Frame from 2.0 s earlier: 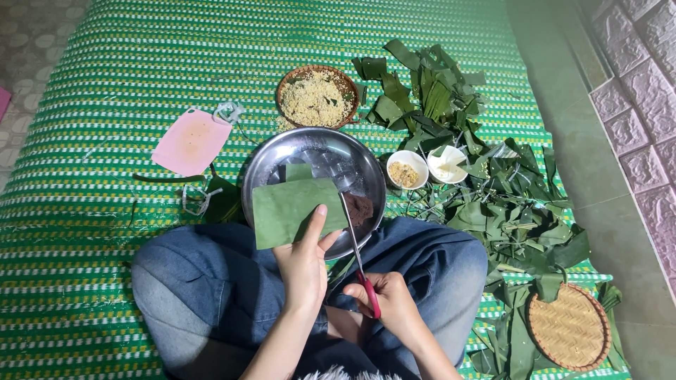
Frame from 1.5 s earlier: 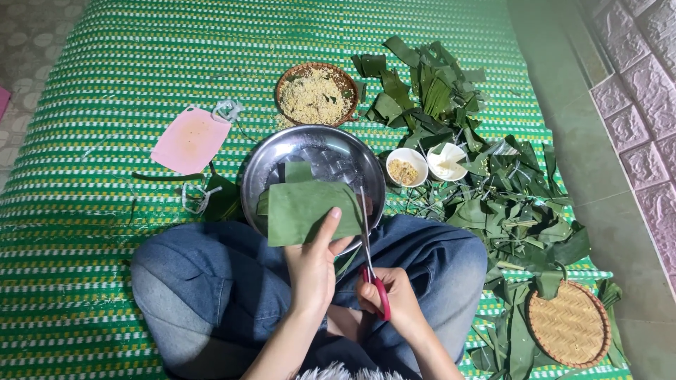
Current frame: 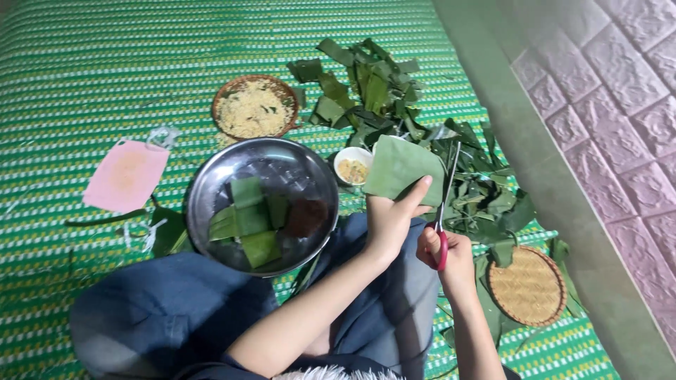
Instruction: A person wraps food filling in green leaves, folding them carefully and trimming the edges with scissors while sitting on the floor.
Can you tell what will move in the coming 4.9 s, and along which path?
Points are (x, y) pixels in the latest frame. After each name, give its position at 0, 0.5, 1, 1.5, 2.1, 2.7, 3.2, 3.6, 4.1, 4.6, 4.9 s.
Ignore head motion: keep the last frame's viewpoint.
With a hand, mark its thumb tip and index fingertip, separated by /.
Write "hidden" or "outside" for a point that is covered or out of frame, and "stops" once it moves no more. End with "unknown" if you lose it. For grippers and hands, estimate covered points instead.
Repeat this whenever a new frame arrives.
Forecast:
red-handled scissors: (443, 215) (465, 218) (430, 211) (438, 212) (372, 256) (365, 257) stops
rectangular banana leaf piece: (405, 171) (392, 169) (357, 257) (366, 233) (299, 223) (313, 230) stops
left hand: (429, 181)/(414, 168) (414, 185)/(402, 172) (336, 266)/(338, 256) (348, 236)/(345, 247) (282, 233)/(288, 237) (297, 241)/(303, 240) (299, 242)/(303, 243) stops
right hand: (421, 224)/(420, 259) (445, 223)/(436, 254) (398, 240)/(396, 241) (397, 228)/(403, 235) (360, 277)/(368, 300) (353, 274)/(360, 300) (353, 271)/(362, 299) stops

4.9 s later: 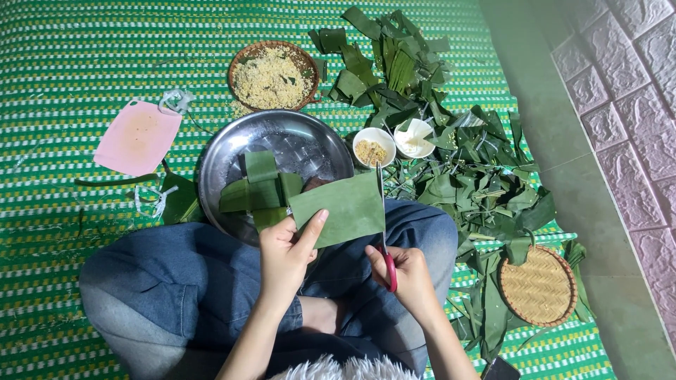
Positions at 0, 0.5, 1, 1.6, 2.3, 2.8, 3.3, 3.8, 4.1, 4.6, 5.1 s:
red-handled scissors: (386, 236) (384, 234) (389, 229) (488, 209) (469, 235) stops
rectangular banana leaf piece: (339, 209) (338, 209) (339, 209) (259, 215) (133, 264) (161, 258) (160, 256) (181, 240) (266, 211) (266, 214) (258, 213)
cross-shaped folded leaf wrapper: (263, 192) (263, 192) (263, 192) (263, 192) (263, 192) (265, 197) (257, 161) (249, 157) stops
brown cloth: (315, 184) (315, 184) (315, 184) (315, 184) (315, 184) (315, 184) (315, 184) (313, 178) (302, 195) (306, 200) (305, 234)
left hand: (322, 219)/(328, 224) (323, 219)/(328, 223) (324, 219)/(329, 223) (246, 222)/(249, 232) (121, 278)/(132, 259) (145, 272)/(156, 253) (147, 270)/(158, 249) (162, 260)/(174, 247) (261, 224)/(259, 223) (276, 235)/(250, 213) (287, 223)/(283, 216)
right hand: (370, 252)/(381, 282) (369, 252)/(381, 282) (373, 248)/(381, 279) (471, 217)/(480, 232) (421, 201)/(425, 201) (293, 211)/(299, 226) (296, 164)/(301, 177) (315, 172)/(326, 165) (304, 223)/(319, 187) (322, 217)/(316, 194) (332, 214)/(328, 211)

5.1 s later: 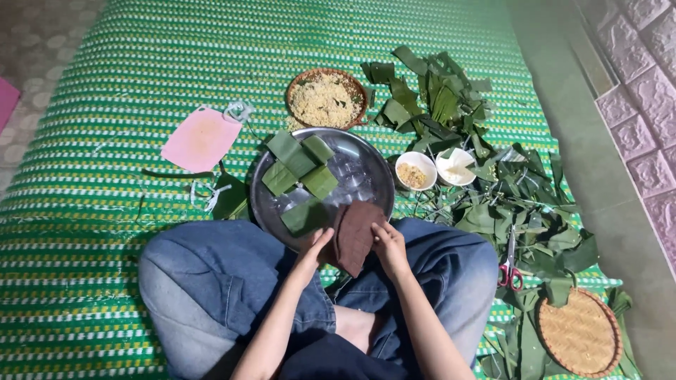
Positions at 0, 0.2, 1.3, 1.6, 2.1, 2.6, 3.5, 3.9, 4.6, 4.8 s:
rectangular banana leaf piece: (304, 216) (304, 216) (317, 217) (329, 223) (324, 208) stops
brown cloth: (356, 236) (350, 245) (390, 227) (380, 223) (317, 227) (341, 213) (322, 226) (324, 225) (341, 212) (346, 207)
left hand: (333, 227)/(327, 223) (347, 245)/(341, 238) (324, 241)/(312, 229) (334, 245)/(324, 234) (330, 250)/(321, 242) (335, 248)/(322, 235) (333, 249)/(329, 243) (335, 246)/(329, 243) (334, 248)/(332, 237) (334, 248)/(333, 236)
right hand: (375, 225)/(370, 221) (361, 237)/(360, 223) (393, 225)/(392, 221) (371, 230)/(384, 211) (314, 238)/(312, 221) (343, 224)/(338, 205) (326, 239)/(325, 225) (331, 238)/(327, 219) (349, 224)/(342, 206) (353, 217)/(350, 204)

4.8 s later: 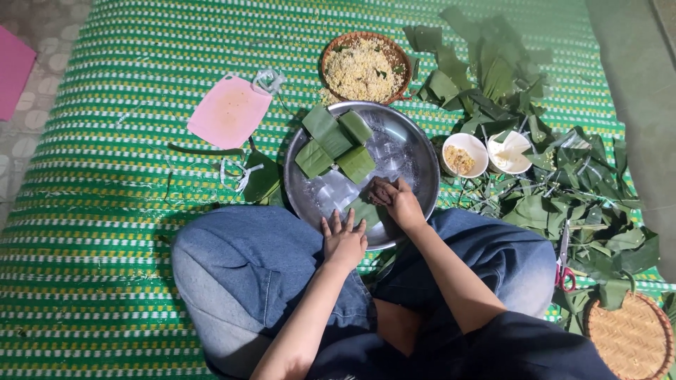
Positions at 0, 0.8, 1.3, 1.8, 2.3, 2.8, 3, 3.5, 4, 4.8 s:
brown cloth: (381, 192) (360, 208) (375, 196) (382, 189) (369, 212) (380, 201) (388, 193) (357, 209) (363, 206) (382, 191)
right hand: (385, 202)/(382, 187) (366, 221)/(357, 202) (383, 208)/(372, 186) (379, 203)/(386, 191) (379, 224)/(364, 202) (383, 214)/(376, 190) (390, 204)/(386, 181) (372, 223)/(368, 202) (374, 219)/(364, 198) (388, 203)/(386, 186)

